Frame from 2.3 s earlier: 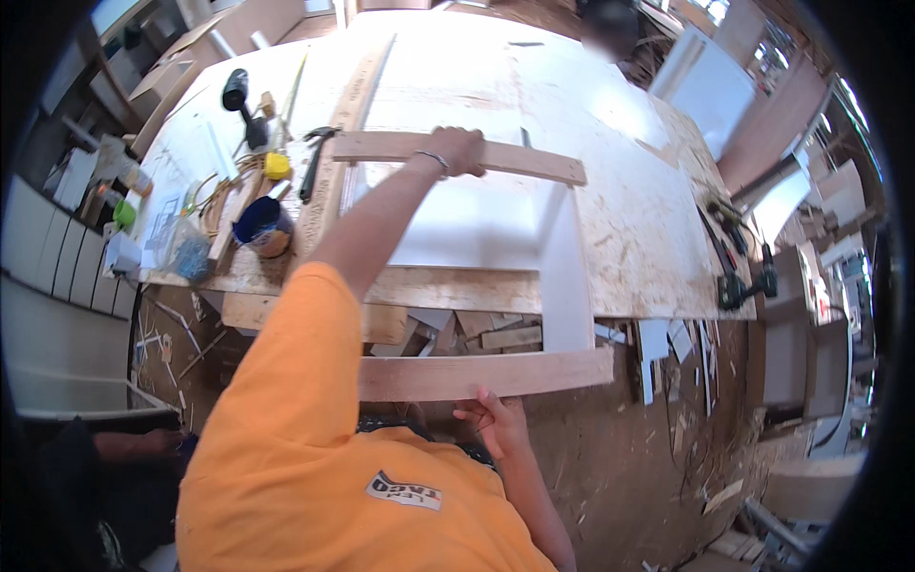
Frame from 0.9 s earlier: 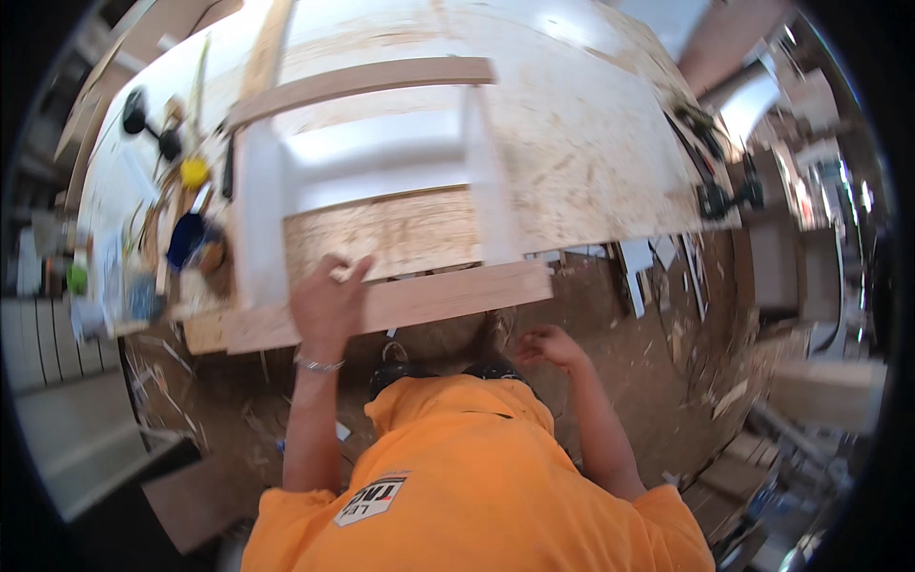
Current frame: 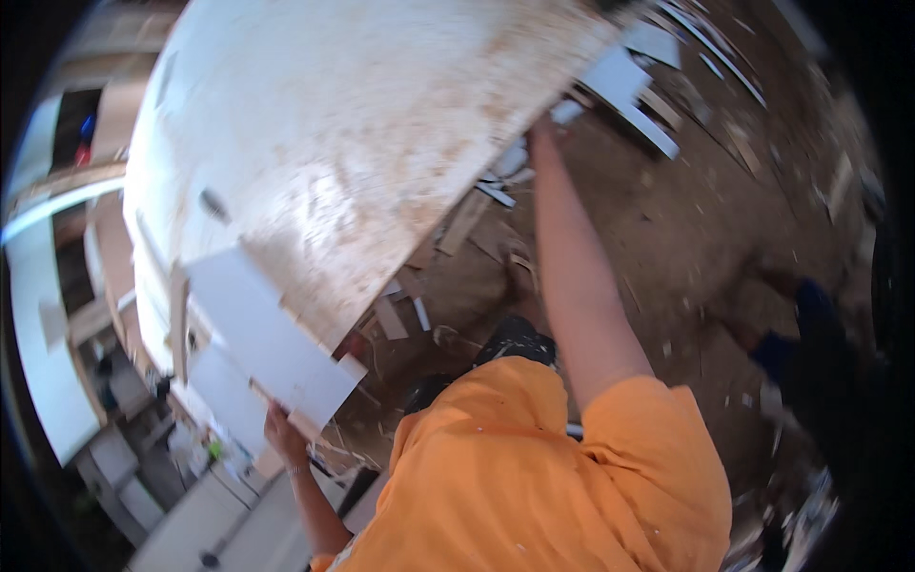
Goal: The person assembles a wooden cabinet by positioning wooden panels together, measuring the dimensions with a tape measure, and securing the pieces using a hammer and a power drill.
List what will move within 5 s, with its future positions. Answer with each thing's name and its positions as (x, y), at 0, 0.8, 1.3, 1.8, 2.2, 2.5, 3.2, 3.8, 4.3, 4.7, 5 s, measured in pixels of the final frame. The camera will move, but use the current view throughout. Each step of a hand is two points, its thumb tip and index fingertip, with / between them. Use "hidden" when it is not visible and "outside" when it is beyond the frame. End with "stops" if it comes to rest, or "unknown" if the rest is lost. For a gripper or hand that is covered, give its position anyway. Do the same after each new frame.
white wooden cabinet frame with plywood rails: (246, 350) (236, 372) (241, 368) (250, 354) (243, 339) (243, 341) (236, 332) (231, 329) (224, 324) stops
left hand: (271, 404)/(287, 405) (266, 399)/(276, 397) (217, 373)/(209, 377) (212, 370)/(208, 375) (209, 366)/(199, 371) (206, 359)/(202, 366) (204, 355)/(195, 362) (201, 349)/(196, 356) (198, 344)/(194, 350) stops
right hand: (533, 100)/(531, 87) (524, 140)/(516, 136) (306, 447)/(275, 435) (294, 436)/(267, 427) (293, 449)/(265, 424) (289, 438)/(261, 417) (281, 430)/(253, 407) (274, 425)/(248, 401) (269, 418)/(242, 394) (266, 413)/(239, 389) (261, 413)/(239, 387)

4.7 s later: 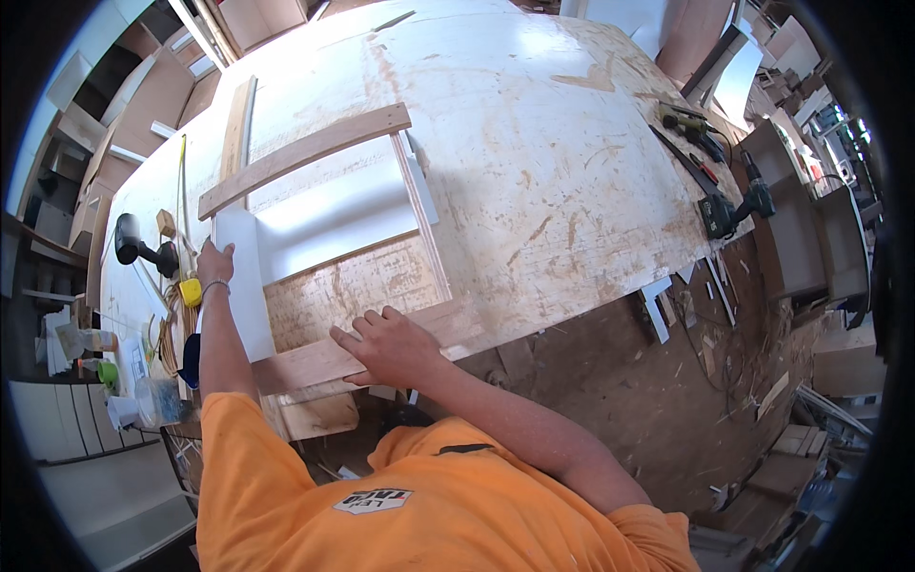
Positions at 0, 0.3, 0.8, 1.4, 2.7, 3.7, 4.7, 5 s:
white wooden cabinet frame with plywood rails: (332, 247) (330, 248) (328, 242) (327, 228) (322, 202) (323, 171) (320, 157) (319, 152)
left hand: (230, 246)/(214, 245) (234, 243)/(215, 243) (230, 237)/(212, 242) (228, 225)/(211, 229) (228, 201)/(210, 206) (229, 172)/(214, 176) (223, 170)/(210, 172) (223, 164)/(209, 166)
right hand: (355, 380)/(340, 330) (343, 377)/(340, 328) (327, 371)/(336, 324) (320, 354)/(332, 307) (309, 315)/(323, 265) (302, 264)/(320, 222) (278, 241)/(297, 204) (277, 233)/(292, 197)

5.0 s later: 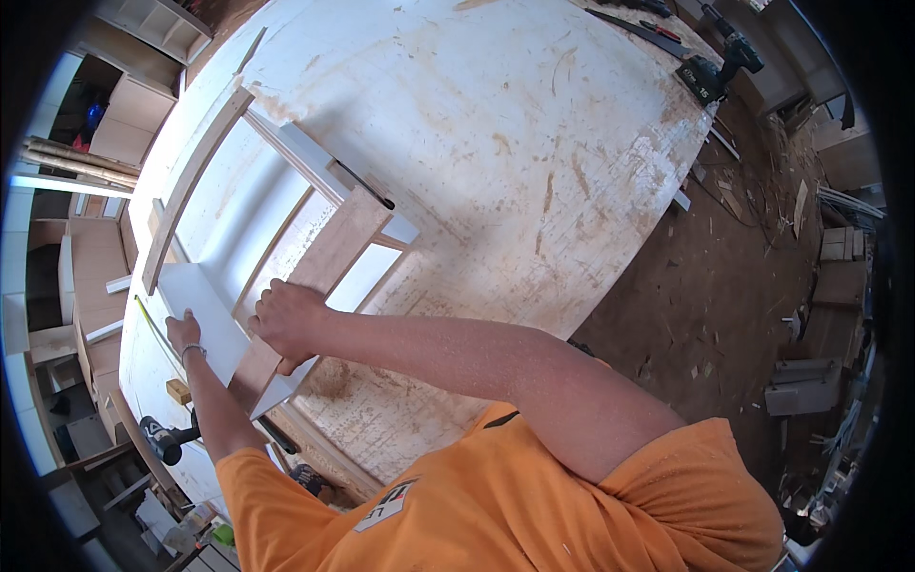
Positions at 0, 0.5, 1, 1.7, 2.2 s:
white wooden cabinet frame with plywood rails: (266, 240) (265, 235) (261, 234) (256, 227) (253, 220)
left hand: (187, 309)/(177, 320) (182, 301)/(172, 311) (180, 296)/(169, 308) (178, 290)/(166, 300) (178, 286)/(168, 295)
right hand: (289, 373)/(276, 325) (281, 364)/(269, 316) (274, 358)/(264, 310) (264, 344)/(258, 297) (259, 336)/(252, 289)

